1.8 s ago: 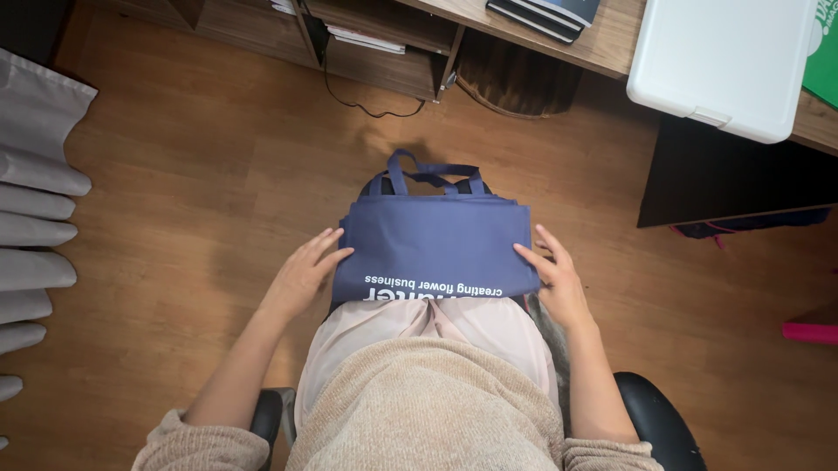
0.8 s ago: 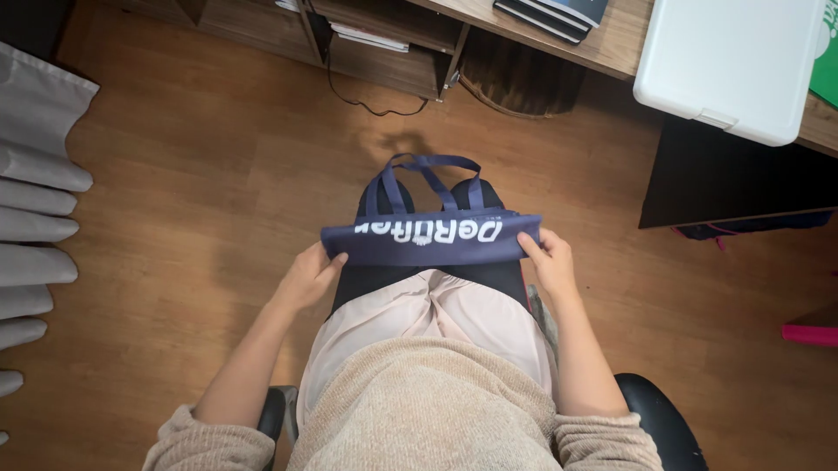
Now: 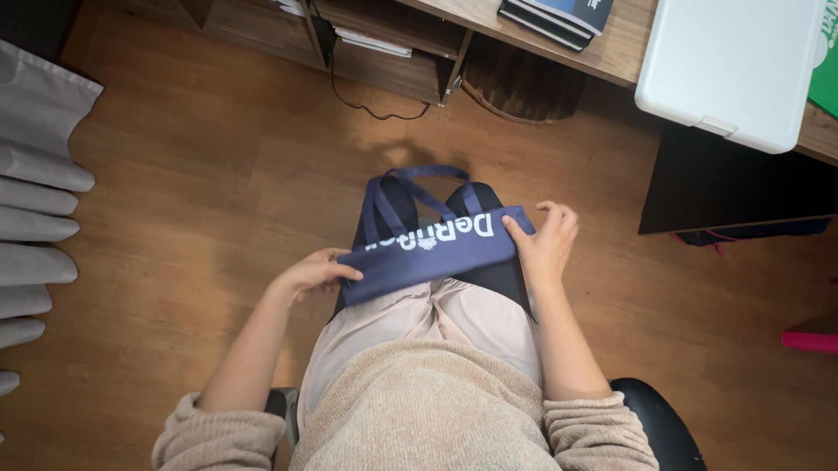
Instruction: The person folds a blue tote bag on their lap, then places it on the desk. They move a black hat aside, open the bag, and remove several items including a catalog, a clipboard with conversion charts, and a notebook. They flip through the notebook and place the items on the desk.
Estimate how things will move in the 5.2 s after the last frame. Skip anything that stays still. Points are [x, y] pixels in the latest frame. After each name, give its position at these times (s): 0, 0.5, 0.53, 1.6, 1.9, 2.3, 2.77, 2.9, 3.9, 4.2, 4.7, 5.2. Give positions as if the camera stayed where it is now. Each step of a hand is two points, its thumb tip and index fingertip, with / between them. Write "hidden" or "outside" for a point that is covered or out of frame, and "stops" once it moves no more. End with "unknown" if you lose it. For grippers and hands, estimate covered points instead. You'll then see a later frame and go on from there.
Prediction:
blue DeRuiter tote bag: [435, 255] [457, 256] [459, 256] [491, 258] [499, 262] [536, 260] [550, 254] [545, 248] [497, 273] [507, 263] [465, 268] [455, 272]
left hand: [363, 276]/[353, 258] [402, 303]/[402, 280] [407, 300]/[406, 279] [471, 268]/[465, 244] [432, 231]/[433, 220] [357, 195]/[344, 238] [370, 227]/[412, 183] [416, 253]/[442, 224] [497, 224]/[509, 225] [500, 272]/[491, 229] [461, 256]/[450, 233] [442, 252]/[433, 230]
right hand: [508, 221]/[539, 210] [440, 301]/[426, 258] [442, 298]/[428, 259] [500, 251]/[503, 238] [504, 245]/[516, 231] [540, 242]/[557, 239] [545, 254]/[579, 242] [536, 261]/[573, 238] [508, 290]/[538, 272] [514, 263]/[549, 246] [549, 247]/[548, 247] [559, 267]/[561, 246]

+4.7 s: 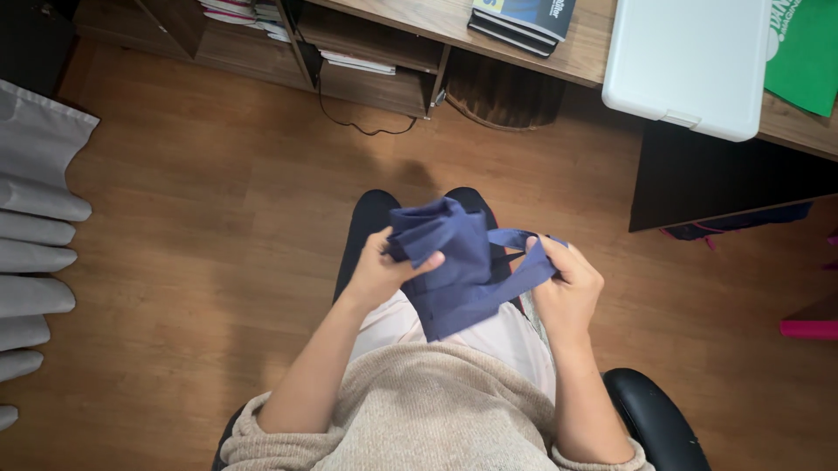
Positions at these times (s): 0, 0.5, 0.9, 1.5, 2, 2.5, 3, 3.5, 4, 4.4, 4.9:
blue DeRuiter tote bag: [450, 268] [442, 273] [440, 275] [430, 267] [451, 275] [469, 338] [469, 323] [483, 327] [491, 331] [478, 304] [484, 328]
left hand: [446, 256]/[434, 235] [428, 254]/[419, 234] [433, 263]/[426, 234] [412, 266]/[401, 259] [415, 334]/[433, 242] [454, 306]/[475, 298] [425, 318]/[443, 292] [458, 294]/[447, 305] [465, 282]/[449, 298] [437, 302]/[448, 290] [455, 277]/[440, 315]
right hand: [529, 243]/[527, 243] [539, 261]/[540, 241] [526, 281]/[552, 258] [449, 273]/[493, 195] [475, 271]/[514, 225] [462, 310]/[486, 255] [474, 306]/[520, 260] [487, 307]/[467, 280] [496, 312]/[471, 299] [503, 284]/[475, 281] [483, 290]/[483, 286]

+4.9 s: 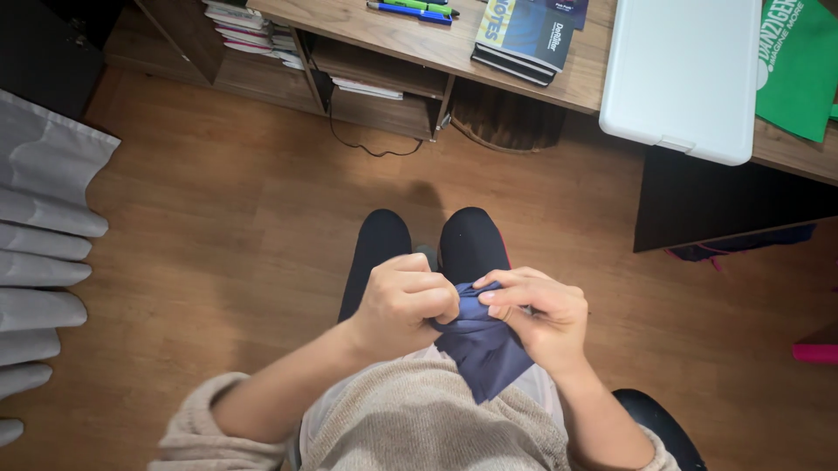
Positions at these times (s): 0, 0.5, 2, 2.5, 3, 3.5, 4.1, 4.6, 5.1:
blue DeRuiter tote bag: [482, 340] [486, 380] [456, 368] [427, 350] [434, 340] [516, 237] [625, 195] outside outside
left hand: [453, 291]/[439, 327] [479, 310]/[451, 306] [425, 264]/[429, 301] [417, 271]/[405, 302] [421, 253]/[417, 287] [477, 274]/[453, 196] [582, 244]/[556, 194] [786, 128]/[746, 94] [786, 72]/[794, 46]
right hand: [481, 303]/[481, 300] [497, 318]/[469, 299] [494, 300]/[504, 293] [473, 308]/[458, 257] [463, 275]/[475, 265] [551, 220]/[579, 224] [640, 188]/[642, 171] [818, 151]/outside [829, 74]/outside

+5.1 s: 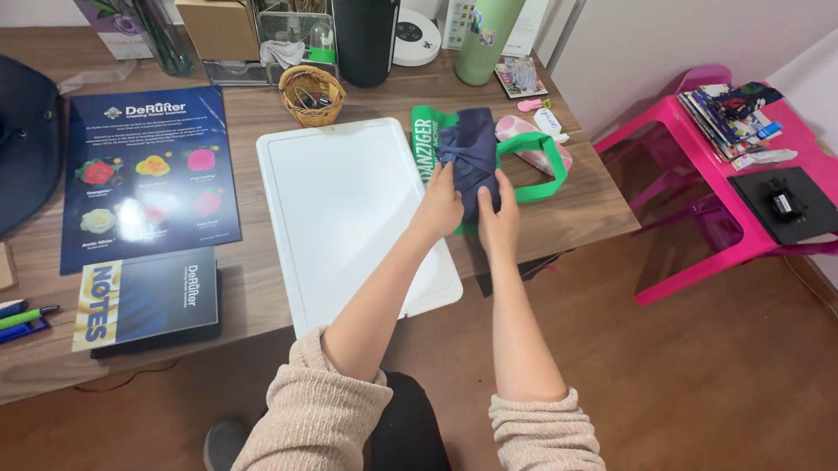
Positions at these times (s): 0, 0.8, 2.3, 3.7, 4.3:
blue DeRuiter tote bag: [469, 157] [318, 357] hidden hidden hidden
left hand: [454, 191]/[449, 164] outside unknown
right hand: [481, 187]/[497, 168] [179, 369]/[175, 346] outside outside outside

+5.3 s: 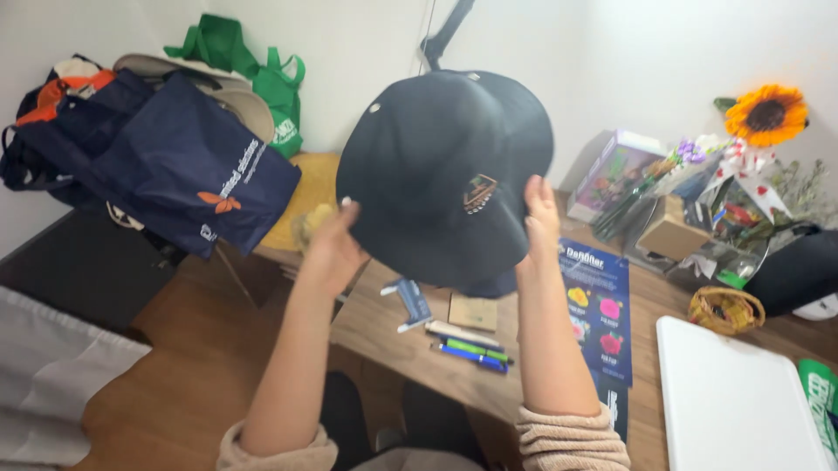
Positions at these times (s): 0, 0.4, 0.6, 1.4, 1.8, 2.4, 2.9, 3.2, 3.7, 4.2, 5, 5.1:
black brimmed hat with snaps: [445, 177] [489, 177] [480, 200] [484, 211] [476, 214] stops
navy United Selections tote bag: [203, 164] [203, 164] [203, 164] [203, 164] [203, 164] [203, 164] [203, 164] [203, 164] [222, 171] [189, 206] outside outside
left hand: [358, 201]/[366, 194] [436, 174]/[408, 145] [427, 205]/[412, 181] [443, 235]/[433, 220] [433, 238]/[414, 222] [379, 214]/[362, 189] [196, 232]/[163, 223] [148, 183]/[110, 190] [134, 160]/[128, 161] [116, 166]/[89, 168] outside outside
right hand: [535, 172]/[537, 169] [564, 207]/[558, 207] [539, 228]/[551, 227] [529, 171]/[538, 161] [487, 178]/[508, 159] [377, 192]/[375, 165] [226, 233]/[215, 201] [193, 224]/[183, 196] [230, 200]/[225, 175] [221, 182]/[224, 164] outside/[457, 450] outside

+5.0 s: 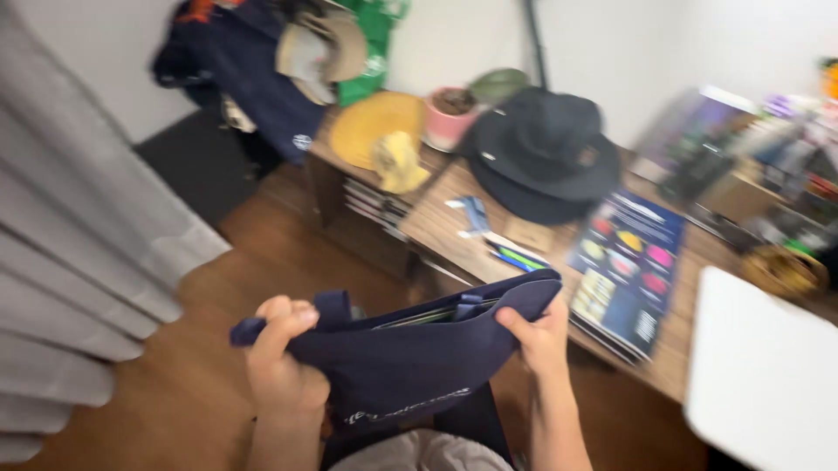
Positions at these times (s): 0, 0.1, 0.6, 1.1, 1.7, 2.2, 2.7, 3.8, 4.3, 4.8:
navy United Selections tote bag: [409, 360] [449, 377] [526, 385] [549, 364] [553, 362] [560, 356] [563, 349] [564, 358] stops
Danziger catalog: hidden hidden hidden [600, 303] [636, 313] [636, 313] [636, 313] [592, 324] [602, 308] [600, 316]
left hand: [308, 318]/[279, 343] [361, 322]/[327, 348] [490, 296]/[474, 306] [507, 335]/[501, 295] [528, 335]/[549, 316] [550, 426]/[552, 423] [552, 412]/[562, 412] [535, 337]/[538, 328] [538, 316]/[532, 294] [508, 308]/[505, 305]
right hand: [501, 310]/[514, 298] [549, 338]/[569, 325] [609, 366]/[647, 350] [617, 366]/[690, 338] [598, 384]/[595, 387] [634, 361]/[635, 351] [589, 364]/[592, 360] [565, 343]/[576, 332] [567, 321]/[572, 317] [623, 353]/[628, 330]

